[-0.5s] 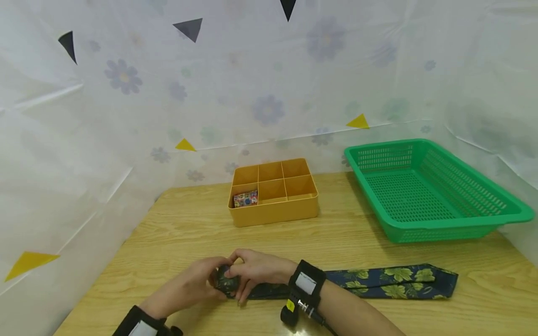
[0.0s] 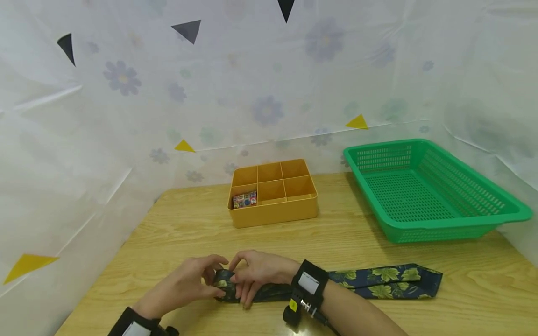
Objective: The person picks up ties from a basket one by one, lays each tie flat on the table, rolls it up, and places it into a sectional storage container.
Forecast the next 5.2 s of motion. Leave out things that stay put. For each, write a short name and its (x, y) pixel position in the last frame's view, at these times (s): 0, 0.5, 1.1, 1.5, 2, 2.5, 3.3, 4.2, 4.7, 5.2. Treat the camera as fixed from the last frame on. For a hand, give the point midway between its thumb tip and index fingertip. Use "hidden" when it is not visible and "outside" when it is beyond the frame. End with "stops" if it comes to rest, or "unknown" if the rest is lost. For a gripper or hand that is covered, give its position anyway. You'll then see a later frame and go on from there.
navy tie with green floral print: (335, 280) (334, 280) (332, 281) (332, 278) (227, 279) (232, 287) (229, 279) (238, 278) stops
left hand: (230, 279) (238, 275) (235, 281) (232, 282) (229, 281) (239, 272) (235, 278) (242, 266) (245, 274) (243, 277)
right hand: (231, 276) (225, 274) (229, 273) (228, 273) (233, 273) (229, 269) (227, 266) (236, 264) (239, 262) (240, 266)

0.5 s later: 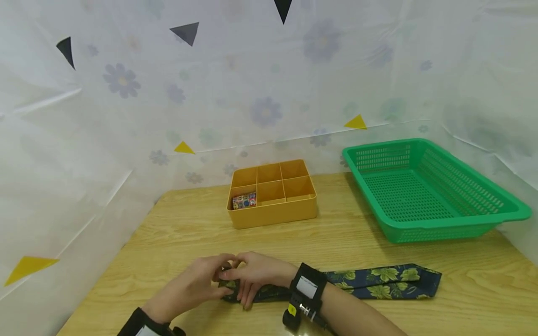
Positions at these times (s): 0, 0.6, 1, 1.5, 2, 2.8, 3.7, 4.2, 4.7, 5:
navy tie with green floral print: (333, 280) (331, 281) (331, 279) (227, 280) (232, 288) (228, 280) (237, 279) stops
left hand: (237, 275) (235, 281) (231, 283) (229, 282) (238, 273) (234, 279) (241, 267) (245, 275) (242, 278) (237, 277)
right hand: (224, 275) (229, 274) (228, 274) (232, 274) (228, 270) (227, 267) (235, 264) (238, 263) (239, 267) (241, 266)

